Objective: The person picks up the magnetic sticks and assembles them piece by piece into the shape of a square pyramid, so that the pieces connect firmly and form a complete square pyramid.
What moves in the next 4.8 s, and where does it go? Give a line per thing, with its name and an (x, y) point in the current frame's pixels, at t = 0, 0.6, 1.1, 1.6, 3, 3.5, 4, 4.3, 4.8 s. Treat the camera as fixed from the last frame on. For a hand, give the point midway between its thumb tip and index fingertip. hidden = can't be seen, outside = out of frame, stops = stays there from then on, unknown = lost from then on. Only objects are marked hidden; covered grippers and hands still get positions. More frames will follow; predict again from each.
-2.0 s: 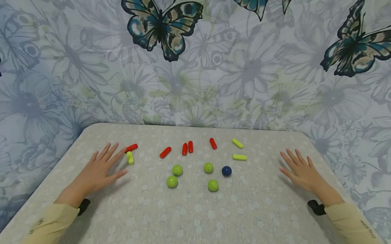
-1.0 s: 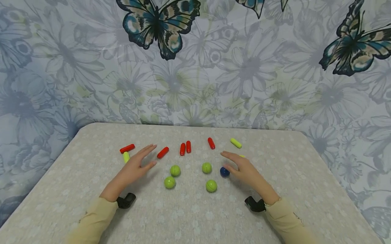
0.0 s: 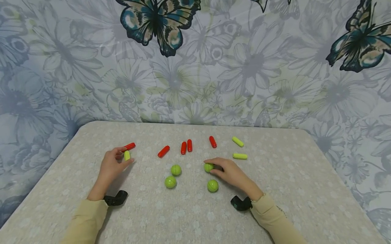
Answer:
yellow-green magnetic stick: (127, 157) (127, 156) (166, 178) (187, 196) (187, 199) (186, 200) (187, 200) (189, 197) (190, 194)
green magnetic ball: (209, 167) (209, 166) (209, 166) (209, 166) (210, 202) (201, 199) (201, 200) (203, 198) (204, 197)
green magnetic ball: (170, 182) (170, 182) (170, 182) (170, 182) (170, 182) (170, 182) (170, 181) (169, 184) (173, 190)
green magnetic ball: (213, 186) (213, 186) (213, 186) (213, 186) (213, 186) (207, 183) (205, 180) stops
left hand: (124, 154) (120, 157) (158, 179) (180, 196) (180, 201) (180, 200) (167, 182) (167, 186) (171, 190)
right hand: (202, 167) (203, 166) (203, 166) (203, 166) (203, 203) (194, 201) (194, 200) (196, 198) (197, 197)

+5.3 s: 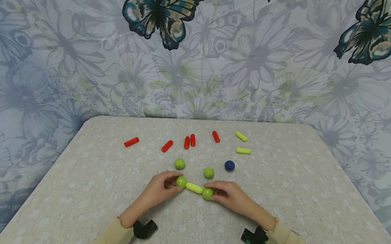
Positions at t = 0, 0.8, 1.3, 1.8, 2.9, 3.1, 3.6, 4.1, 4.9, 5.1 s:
green magnetic ball: (208, 194) (196, 201) (196, 201) (196, 202) (198, 204) stops
green magnetic ball: (181, 182) (191, 174) (190, 173) (190, 174) (196, 172) (197, 172) (198, 174) stops
yellow-green magnetic stick: (244, 150) (244, 150) (244, 150) (243, 151) (183, 169) (184, 169) (186, 172) stops
left hand: (178, 182) (184, 183) (192, 202) (192, 201) (194, 204) (194, 203) (195, 203) (175, 179) (173, 164) (167, 166)
right hand: (201, 193) (193, 199) (216, 172) (241, 151) (181, 170) (181, 171) (183, 174) stops

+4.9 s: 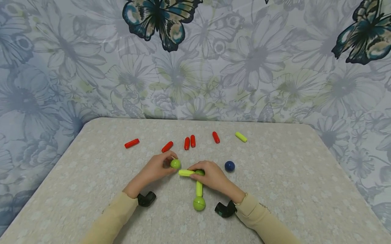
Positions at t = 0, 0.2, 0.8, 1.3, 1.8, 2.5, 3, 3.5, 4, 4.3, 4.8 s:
yellow-green magnetic stick: (199, 188) (199, 188) (199, 188) (199, 188) (199, 188) (199, 186) (192, 182) (189, 181) (183, 188) (184, 190) (185, 192)
green magnetic ball: (199, 203) (199, 203) (199, 203) (199, 203) (199, 203) (197, 202) (183, 193) (177, 189) (169, 189) (169, 190) (170, 193)
green magnetic ball: (199, 174) (199, 174) (200, 174) (200, 174) (200, 174) (200, 174) (200, 171) (199, 172) (197, 188) (198, 190) (199, 194)
green magnetic ball: (175, 164) (174, 169) (177, 187) (175, 184) (174, 173) (175, 170) (180, 160) (181, 157) (192, 162) (195, 164) (197, 166)
yellow-green magnetic stick: (187, 173) (187, 173) (187, 172) (187, 173) (187, 173) (188, 172) (189, 165) (189, 164) (195, 174) (196, 176) (199, 179)
left hand: (173, 165) (167, 167) (177, 187) (175, 183) (171, 173) (172, 169) (173, 172) (182, 185) (177, 189) (178, 191) (179, 193)
right hand: (183, 174) (184, 174) (184, 173) (184, 173) (185, 173) (192, 173) (191, 171) (192, 172) (206, 160) (229, 136) (238, 138)

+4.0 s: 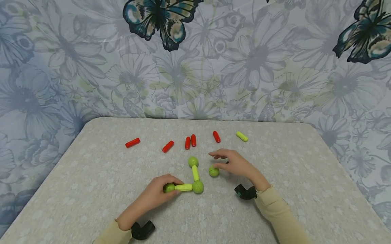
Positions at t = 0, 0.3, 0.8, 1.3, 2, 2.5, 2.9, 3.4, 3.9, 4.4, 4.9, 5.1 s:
yellow-green magnetic stick: (195, 174) (197, 176) (199, 178) stops
yellow-green magnetic stick: (242, 136) (242, 136) (242, 136) (207, 144) (185, 163) stops
right hand: (207, 159) (229, 136) (238, 138) (204, 146) (182, 165) (185, 164) (184, 165) (184, 165) (185, 166) (204, 169) (209, 174) (206, 168)

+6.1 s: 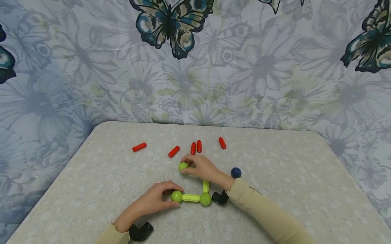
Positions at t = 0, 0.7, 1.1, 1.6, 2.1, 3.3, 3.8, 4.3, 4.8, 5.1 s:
red magnetic stick: (174, 151) (174, 151) (174, 151) (174, 151) (174, 151) (174, 152) (166, 159) (177, 180) (181, 183) (182, 184)
left hand: (177, 198) (178, 197) (178, 197) (178, 198) (179, 198) (169, 147) (162, 158) (172, 176) (176, 179) (177, 181)
right hand: (176, 168) (176, 169) (179, 168) (180, 167) (190, 171) stops

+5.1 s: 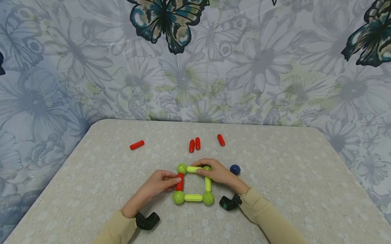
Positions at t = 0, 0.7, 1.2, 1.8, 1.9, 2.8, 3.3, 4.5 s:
red magnetic stick: (137, 145) (137, 145) (137, 145) (145, 154) (154, 157) (179, 187) stops
left hand: (176, 179) (157, 161) (135, 145) (142, 155) (149, 159) (176, 185) (176, 187) (177, 171)
right hand: (189, 168) (189, 169) (189, 169) (189, 169) (189, 169) (188, 169) (188, 169) (198, 202)

